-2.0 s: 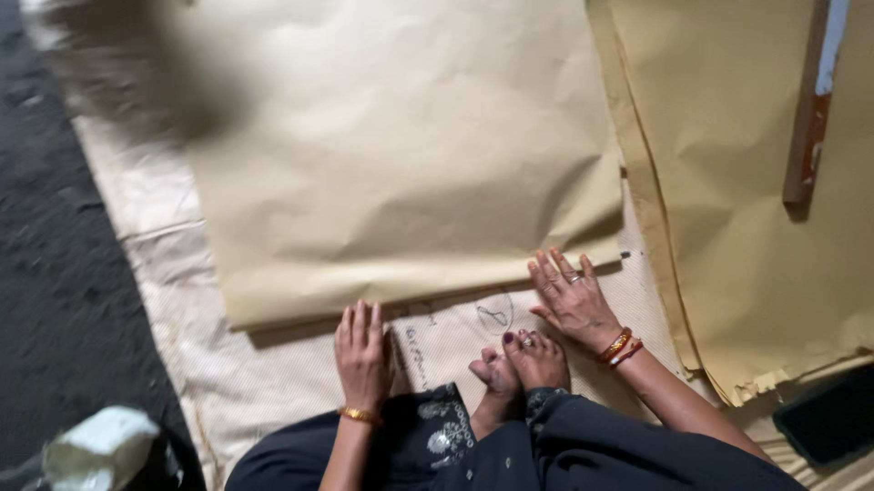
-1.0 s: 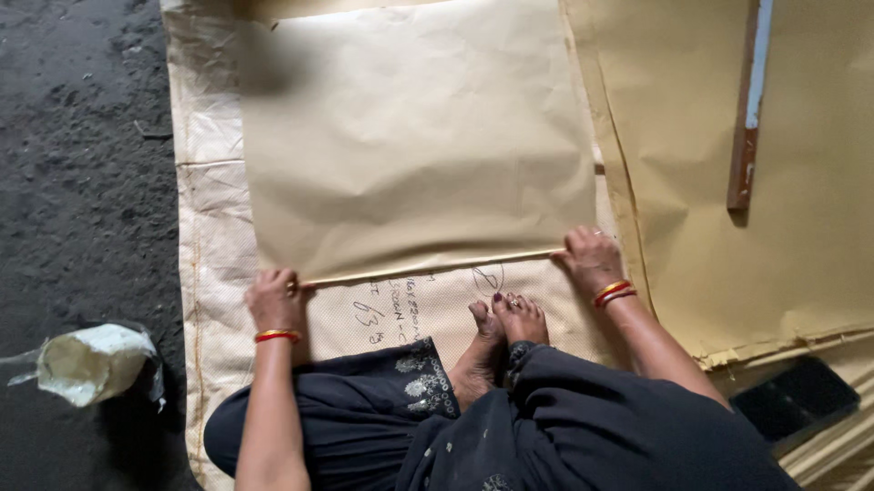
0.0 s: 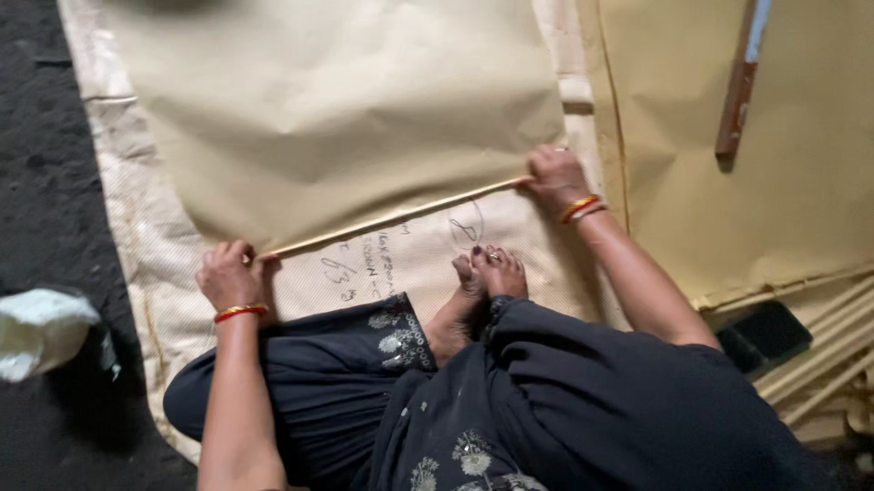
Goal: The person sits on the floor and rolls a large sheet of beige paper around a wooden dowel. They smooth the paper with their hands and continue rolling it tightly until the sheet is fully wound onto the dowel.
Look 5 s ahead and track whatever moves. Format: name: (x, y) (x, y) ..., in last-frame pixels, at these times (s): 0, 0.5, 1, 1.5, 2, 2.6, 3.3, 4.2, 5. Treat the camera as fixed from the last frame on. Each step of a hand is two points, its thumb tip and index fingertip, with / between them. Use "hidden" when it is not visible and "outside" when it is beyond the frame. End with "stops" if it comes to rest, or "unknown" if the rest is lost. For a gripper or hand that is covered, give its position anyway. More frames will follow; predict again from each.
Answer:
large beige paper sheet: (348, 109) (375, 109) (352, 126) (370, 119) (373, 102) (370, 125) (351, 127) (363, 133) (377, 125)
thin wooden dowel: (393, 220) (404, 208) (387, 222) (401, 209) (406, 201) (401, 207) (392, 213) (395, 213) (401, 204)
left hand: (268, 256)/(254, 257) (344, 229)/(324, 215) (386, 230)/(370, 221) (279, 249)/(256, 251) (299, 237)/(274, 241) (284, 243)/(273, 233) (274, 252)/(253, 258) (283, 257)/(261, 253) (277, 244)/(255, 234)
right hand: (514, 188)/(537, 173) (450, 199)/(454, 189) (418, 208)/(417, 201) (521, 170)/(544, 160) (514, 170)/(530, 160) (474, 187)/(473, 176) (528, 171)/(541, 164) (512, 174)/(509, 168) (525, 171)/(529, 145)

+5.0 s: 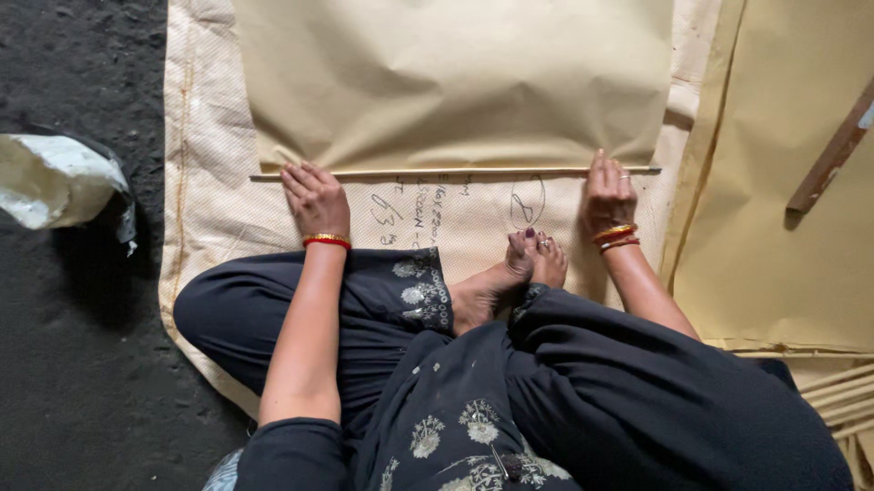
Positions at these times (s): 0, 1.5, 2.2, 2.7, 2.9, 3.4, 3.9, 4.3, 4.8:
large beige paper sheet: (457, 85) (441, 121) (446, 131) (443, 132) (439, 140) (439, 118) (423, 121) (432, 103) (448, 128)
thin wooden dowel: (455, 173) (450, 210) (451, 213) (450, 214) (450, 223) (448, 197) (441, 224) (448, 189) (451, 215)
left hand: (319, 177)/(299, 159) (430, 211)/(432, 202) (441, 216)/(426, 205) (436, 216)/(429, 203) (436, 231)/(426, 219) (447, 200)/(436, 189) (437, 225)/(428, 215) (448, 195)/(434, 180) (451, 219)/(437, 206)
right hand: (588, 176)/(601, 152) (564, 220)/(591, 167) (476, 165)/(512, 133) (470, 191)/(509, 157) (471, 204)/(508, 171) (473, 135)/(509, 102) (472, 200)/(512, 168) (477, 114)/(517, 81) (482, 194)/(517, 165)

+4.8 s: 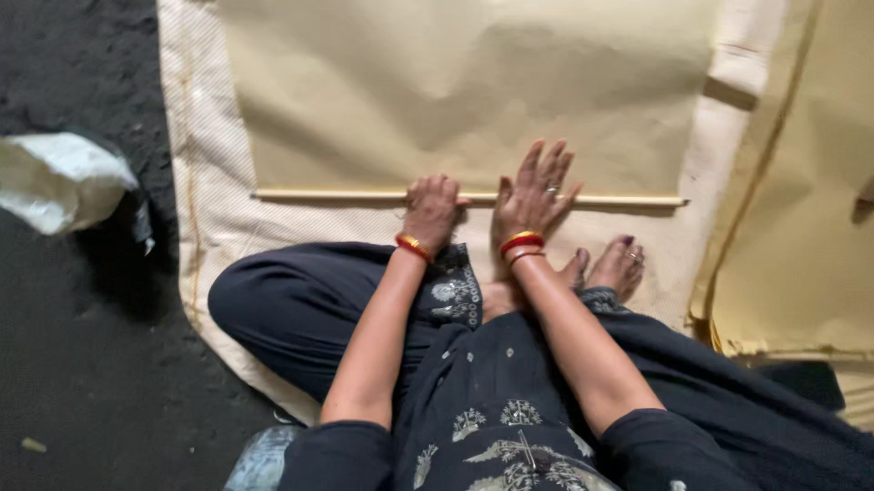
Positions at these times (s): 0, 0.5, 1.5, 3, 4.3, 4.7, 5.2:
large beige paper sheet: (467, 102) (465, 68) (446, 109) (456, 137) (461, 198) (462, 145) (484, 197)
thin wooden dowel: (470, 198) (465, 144) (450, 162) (440, 143) (457, 198) (462, 145) (491, 197)
left hand: (470, 201)/(455, 187) (473, 142)/(460, 125) (468, 160)/(451, 140) (459, 147)/(441, 129) (459, 206)/(438, 198) (447, 151)/(428, 140) (438, 185)/(411, 158)
right hand: (503, 176)/(543, 144) (507, 67)/(554, 15) (504, 122)/(549, 72) (578, 40)/outside (500, 167)/(546, 136) (488, 44)/outside (496, 165)/(536, 134)

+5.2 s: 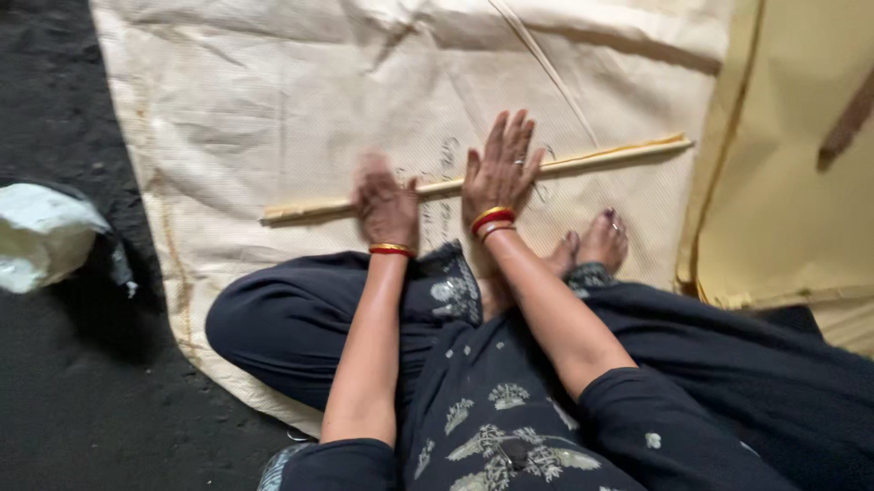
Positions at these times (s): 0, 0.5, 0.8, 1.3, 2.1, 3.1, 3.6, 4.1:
large beige paper sheet: (464, 184) (486, 130) (480, 89) (470, 24) (452, 155) (486, 99) (472, 36) (396, 174)
thin wooden dowel: (471, 183) (486, 132) (480, 89) (470, 24) (452, 155) (486, 99) (472, 36) (396, 174)
left hand: (417, 177)/(386, 153) (388, 95)/(338, 60) (360, 29)/outside (374, 51)/(340, 11) (403, 167)/(381, 156) (374, 81)/(332, 44) (366, 46)/(358, 23) (303, 191)/(281, 182)
right hand: (473, 151)/(508, 115) (399, 117)/(431, 72) (378, 58)/(409, 2) outside (455, 75)/(496, 29) (380, 40)/outside outside (524, 125)/(567, 93)

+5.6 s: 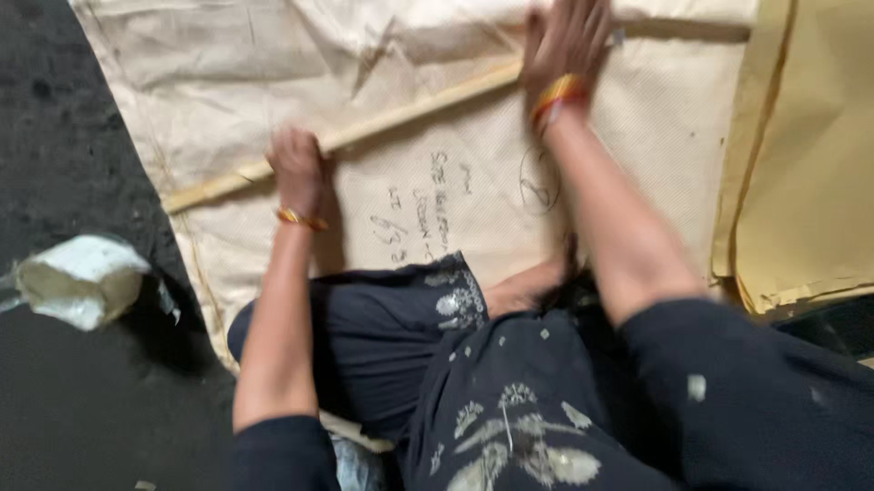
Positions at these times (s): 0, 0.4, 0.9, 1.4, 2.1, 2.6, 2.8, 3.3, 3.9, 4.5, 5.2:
large beige paper sheet: (393, 117) (458, 175) (480, 175) (488, 135) (474, 171) (474, 149) (467, 143) (463, 154) (451, 164) (457, 173) (448, 149)
thin wooden dowel: (393, 117) (461, 175) (480, 175) (488, 135) (474, 171) (474, 149) (467, 143) (463, 154) (449, 166) (456, 172) (451, 149)
left hand: (325, 149)/(314, 135) (417, 186)/(396, 180) (440, 176)/(436, 167) (426, 159)/(415, 145) (435, 187)/(424, 174) (421, 167)/(417, 159) (421, 153)/(421, 153) (420, 154)/(423, 161) (405, 168)/(413, 175) (405, 173)/(411, 174) (408, 160)/(399, 145)
right hand: (519, 21)/outside (473, 117)/(513, 77) (434, 152)/(465, 105) (399, 78)/(434, 27) (467, 146)/(505, 102) (462, 108)/(498, 61) (463, 106)/(497, 54) (507, 138)/(505, 125) (490, 176)/(488, 165) (489, 171)/(490, 166) (451, 150)/(472, 88)

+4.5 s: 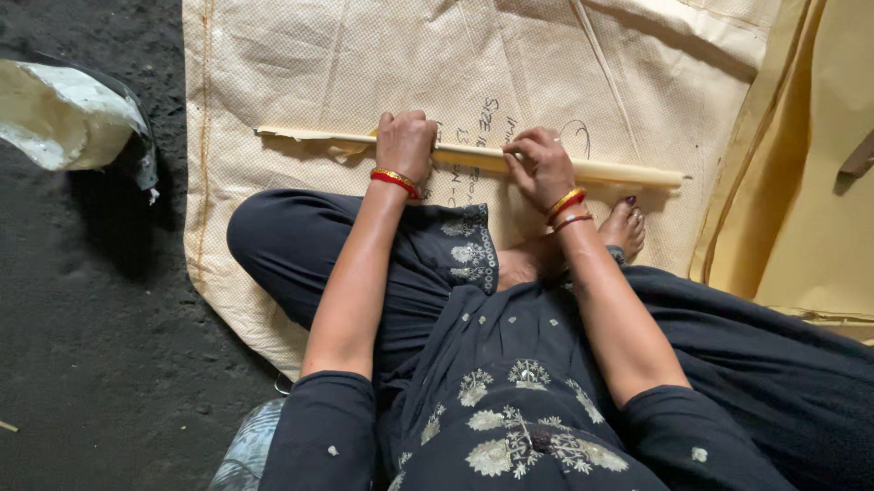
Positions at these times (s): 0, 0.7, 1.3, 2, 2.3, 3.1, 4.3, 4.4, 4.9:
large beige paper sheet: (475, 154) (471, 132) (476, 129) stops
thin wooden dowel: (475, 153) (473, 132) stops
left hand: (424, 143)/(430, 146) (429, 133)/(425, 116) (431, 117)/(429, 122) (338, 103)/(333, 120) (233, 94)/(233, 91) (302, 87)/(312, 85) (422, 103)/(421, 102) (417, 92)/(420, 90) (197, 69)/(123, 44)
right hand: (509, 157)/(509, 154) (476, 131)/(508, 81) (509, 165)/(505, 140) (503, 134)/(499, 134) (501, 135)/(497, 139) stops

